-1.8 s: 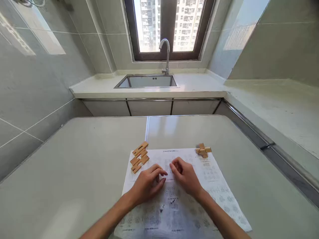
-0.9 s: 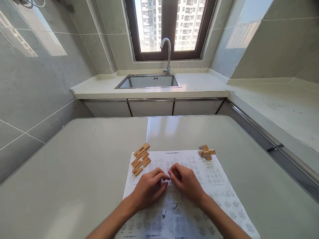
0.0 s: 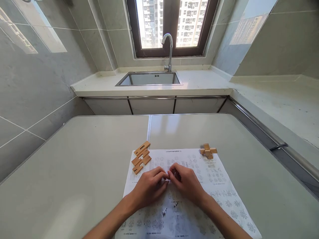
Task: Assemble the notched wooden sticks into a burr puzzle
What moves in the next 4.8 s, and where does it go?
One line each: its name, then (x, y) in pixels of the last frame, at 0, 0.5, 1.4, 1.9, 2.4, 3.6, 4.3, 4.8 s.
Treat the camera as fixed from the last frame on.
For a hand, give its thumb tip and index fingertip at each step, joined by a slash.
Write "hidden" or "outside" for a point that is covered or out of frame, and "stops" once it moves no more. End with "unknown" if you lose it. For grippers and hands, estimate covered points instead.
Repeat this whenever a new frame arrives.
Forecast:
left hand: (164, 181)/(168, 182) (164, 181)/(169, 182) (165, 181)/(170, 183) (165, 181)/(170, 182) (164, 181)/(169, 182) (153, 162)/(146, 148) stops

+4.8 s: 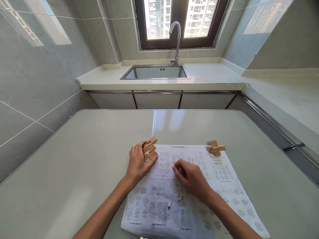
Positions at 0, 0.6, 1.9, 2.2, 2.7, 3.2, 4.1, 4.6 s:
wooden stick with a closed slot: (149, 143) (167, 161) (165, 156) (165, 155) (164, 155) (163, 153) (168, 156) (164, 151)
notched wooden stick: (150, 150) (165, 171) (168, 168) stops
notched wooden stick: (152, 155) (164, 182) (165, 190) (167, 192) (172, 166) (173, 159) (174, 157) (171, 156)
left hand: (155, 155)/(148, 142) (163, 162)/(162, 162) (163, 157)/(158, 162) (163, 158)/(158, 163) (159, 155)/(158, 159) (160, 159)/(158, 161) (165, 165)/(165, 165) (160, 158)/(160, 158)
right hand: (175, 168)/(177, 173) (170, 180)/(169, 175) (169, 197)/(170, 185) (169, 194)/(169, 188) (176, 165)/(173, 170) (177, 159)/(169, 161) (176, 161)/(169, 165) (174, 165)/(173, 175)

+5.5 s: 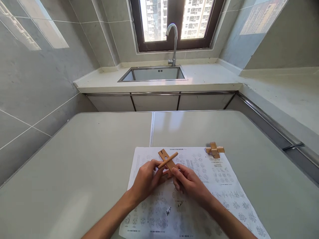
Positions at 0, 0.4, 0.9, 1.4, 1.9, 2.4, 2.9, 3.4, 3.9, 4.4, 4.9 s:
wooden stick with a closed slot: (168, 160) (168, 162) (172, 166) (171, 165) (171, 166) (172, 166) (171, 165) (177, 157) (180, 155) (175, 160) (175, 161)
notched wooden stick: (164, 176) (164, 176) (164, 176) (164, 176) (164, 176) (164, 176) (164, 176) (164, 176) (167, 175) (160, 164) (160, 165)
notched wooden stick: (168, 162) (168, 162) (169, 162) (169, 161) (170, 160) (170, 161) (169, 161) (177, 156) (180, 154) (173, 157) (170, 160)
left hand: (163, 168)/(163, 167) (164, 169)/(163, 169) (166, 173)/(167, 173) (165, 172)/(167, 165) (165, 171)/(167, 166) (165, 171)/(169, 165) (163, 171)/(168, 167) (165, 172)/(161, 168) (166, 175)/(159, 181) (152, 161)/(160, 168) (152, 161)/(159, 163)
right hand: (172, 168)/(175, 179) (172, 169)/(172, 179) (173, 167)/(169, 176) (172, 168)/(168, 176) (172, 167)/(168, 176) (172, 168)/(169, 178) (172, 169)/(169, 179) (179, 163)/(174, 171) (182, 160)/(176, 167) (176, 164)/(174, 173) (174, 169)/(172, 177)

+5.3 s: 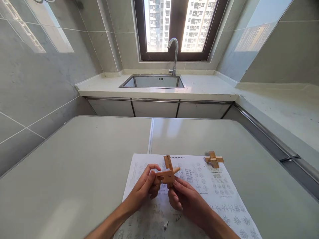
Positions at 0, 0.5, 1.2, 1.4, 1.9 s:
wooden stick with a closed slot: (175, 171) (174, 172) (175, 173) (164, 182) (163, 186)
notched wooden stick: (164, 176) (166, 177) (166, 177) (169, 181) (171, 187)
notched wooden stick: (170, 169) (169, 169) (170, 169) (167, 177) (165, 182)
left hand: (154, 170)/(160, 174) (154, 172)/(160, 174) (154, 171)/(158, 175) (157, 173)/(160, 177) (159, 176)/(159, 182)
right hand: (172, 179)/(170, 188) (172, 181)/(170, 190) (172, 183)/(170, 190) (170, 189)/(167, 196) (165, 195)/(162, 209)

